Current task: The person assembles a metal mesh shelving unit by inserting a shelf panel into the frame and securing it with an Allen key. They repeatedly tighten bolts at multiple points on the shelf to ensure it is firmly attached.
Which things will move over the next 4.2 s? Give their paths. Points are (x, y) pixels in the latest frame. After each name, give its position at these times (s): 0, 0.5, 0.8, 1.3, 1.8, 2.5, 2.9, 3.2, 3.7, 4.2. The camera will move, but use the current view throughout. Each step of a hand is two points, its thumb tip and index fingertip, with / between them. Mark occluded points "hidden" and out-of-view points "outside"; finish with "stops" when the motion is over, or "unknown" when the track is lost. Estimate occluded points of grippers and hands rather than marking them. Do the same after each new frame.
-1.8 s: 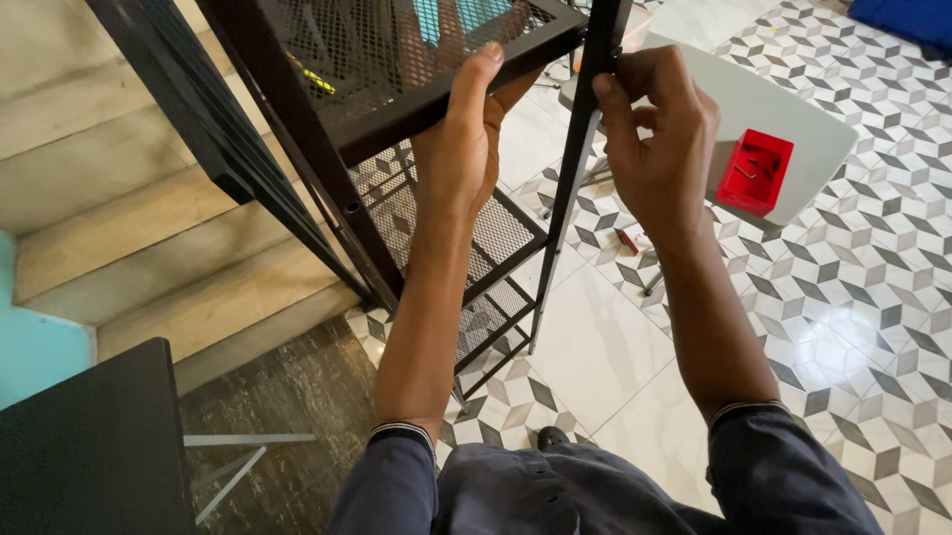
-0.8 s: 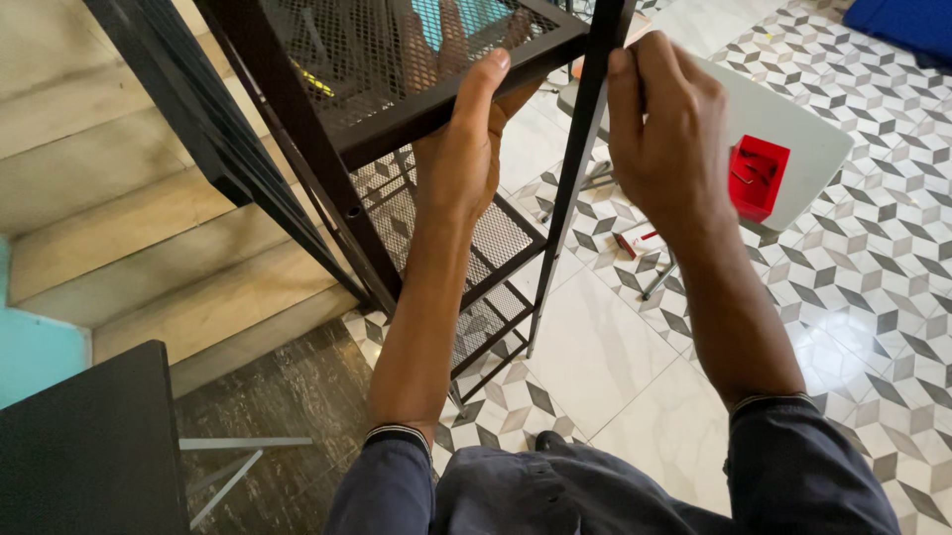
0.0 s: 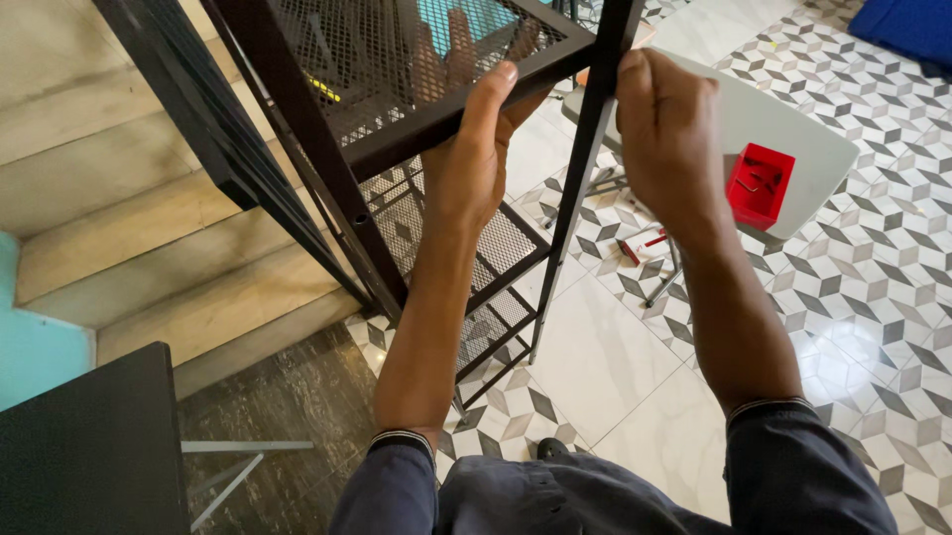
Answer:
black metal mesh shelf panel: (405, 52) (403, 52) (402, 48) (388, 32) (391, 33) (393, 23) (397, 24) (396, 19) (392, 30) (390, 29)
left hand: (504, 80)/(518, 98) (506, 76)/(510, 119) (503, 80)/(517, 107) (504, 60)/(514, 83) (509, 60)/(526, 81) (518, 51)/(530, 53) (514, 51)/(520, 55) (509, 47)/outside (508, 50)/(522, 49) (509, 52)/(520, 55)
right hand: (630, 53)/(628, 111) (621, 59)/(633, 111) (628, 61)/(635, 108) (622, 60)/(630, 89) (620, 56)/(618, 103) (624, 57)/(624, 93) (622, 44)/(615, 99) (627, 44)/(630, 75) (627, 50)/(624, 86) (615, 69)/(626, 90)

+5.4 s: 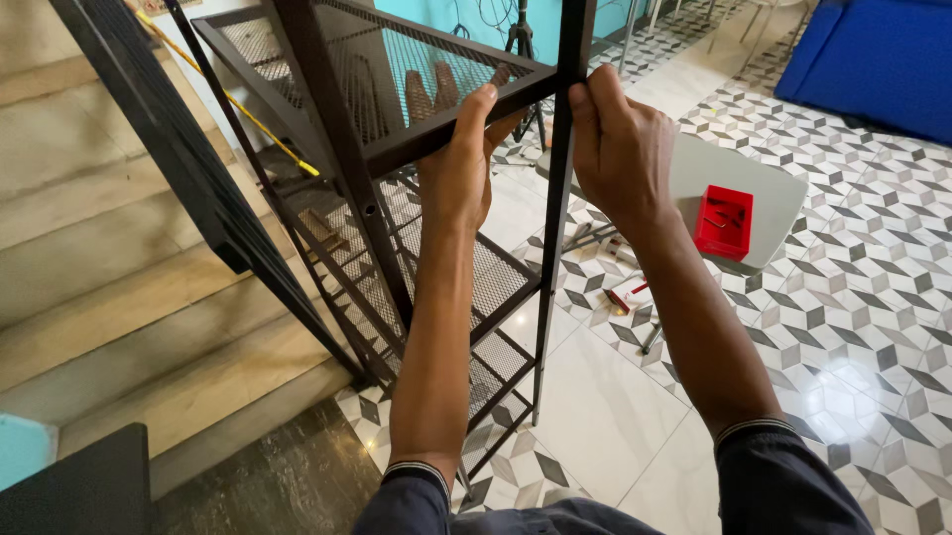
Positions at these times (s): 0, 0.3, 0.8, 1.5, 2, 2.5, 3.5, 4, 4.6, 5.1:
black metal mesh shelf panel: (375, 77) (371, 80) (388, 93) (407, 146) (423, 158) (426, 158) (431, 184) stops
left hand: (489, 96)/(495, 125) (481, 98)/(489, 109) (479, 112)/(480, 159) (484, 152)/(500, 143) (490, 163)/(522, 145) (513, 172)/(531, 154) (580, 345)/(562, 312) (649, 388)/(623, 352) (744, 366)/(720, 330) (740, 289)/(722, 257)
right hand: (581, 86)/(594, 114) (581, 81)/(588, 117) (580, 124)/(586, 103) (570, 129)/(563, 101) (557, 132)/(551, 102) (555, 144)/(549, 108) (583, 304)/(577, 286) (668, 383)/(673, 356) (769, 364)/(773, 336) (772, 291)/(777, 268)

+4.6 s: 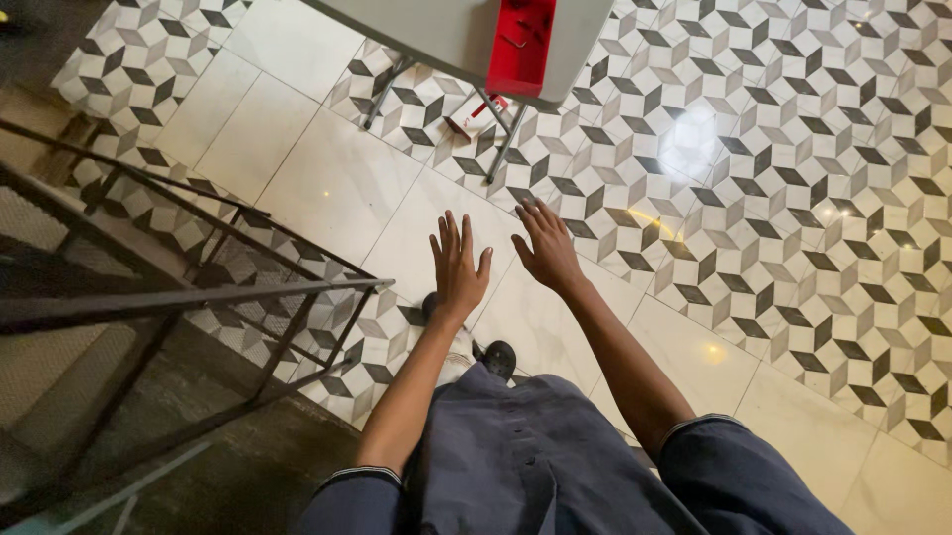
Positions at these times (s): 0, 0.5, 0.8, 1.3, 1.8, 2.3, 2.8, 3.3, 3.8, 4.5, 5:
left hand: (490, 249)/(463, 215) (496, 147)/(474, 107) (493, 102)/(476, 60) (505, 53)/(489, 12) (512, 35)/(490, 3) (445, 6)/outside (281, 5)/outside outside outside outside outside
right hand: (515, 239)/(519, 207) (526, 145)/(532, 113) (520, 99)/(526, 73) (529, 44)/(532, 30) (541, 34)/(546, 27) outside outside outside outside outside outside

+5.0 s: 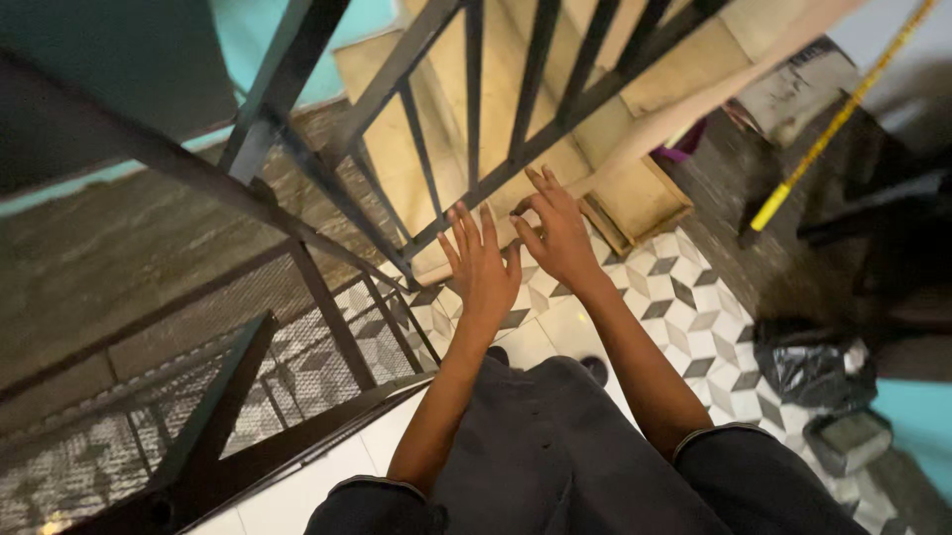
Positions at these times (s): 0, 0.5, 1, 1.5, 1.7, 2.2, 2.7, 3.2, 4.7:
black metal mesh shelf panel: (178, 431) (178, 431) (178, 431) (178, 431) (87, 338) outside outside outside outside
small black bolt: (519, 213) (493, 193) (459, 214) (353, 183) (308, 157) (238, 121) (206, 54) (84, 4) (51, 9)
left hand: (517, 243)/(482, 205) (494, 229)/(448, 214) (431, 266)/(381, 299) (212, 268)/(171, 304) (164, 239)/(151, 254) (54, 192)/(81, 174) outside outside outside
right hand: (515, 222)/(523, 213) (492, 201)/(496, 190) (461, 217)/(457, 205) (364, 190)/(337, 179) (316, 162)/(302, 159) (250, 126)/(228, 121) (213, 53)/(171, 18) outside (55, 15)/outside

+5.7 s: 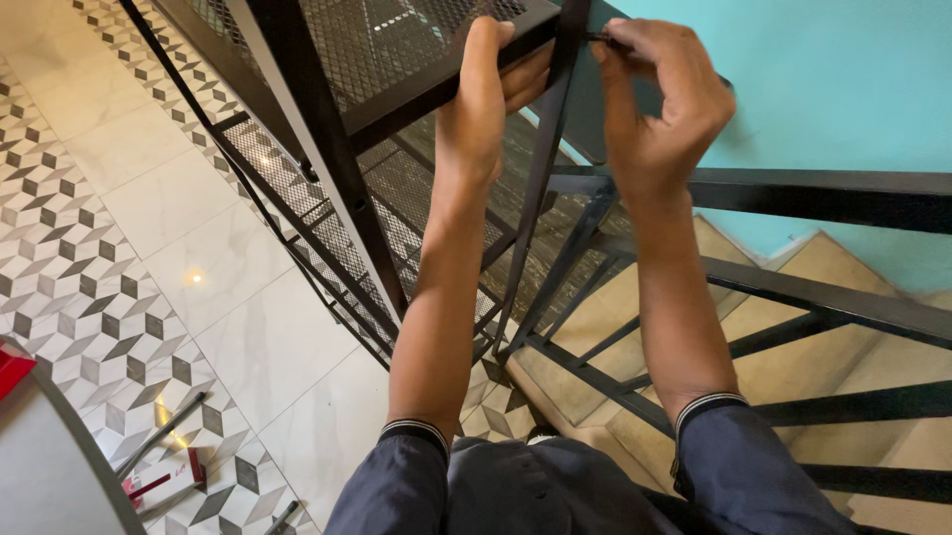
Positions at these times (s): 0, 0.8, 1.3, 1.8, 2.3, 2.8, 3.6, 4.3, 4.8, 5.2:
black metal mesh shelf panel: (364, 42) (368, 23) (370, 21) (364, 16) (362, 15) (365, 16) (365, 14) (368, 11) stops
left hand: (486, 38)/(515, 25) (489, 36)/(524, 30) (499, 27)/(535, 71) (490, 38)/(536, 45) (490, 32)/(531, 30) (491, 36)/(532, 30) (497, 36)/(538, 35) (492, 33)/(528, 33) (495, 21)/(526, 20) (500, 28)/(530, 29)
right hand: (601, 39)/(616, 29) (587, 35)/(603, 32) (581, 38)/(604, 35) (580, 41)/(604, 39) (580, 40)/(601, 35) (591, 49)/(602, 44) (590, 37)/(603, 73) (593, 39)/(606, 65) (582, 37)/(598, 54) (582, 36)/(600, 58)

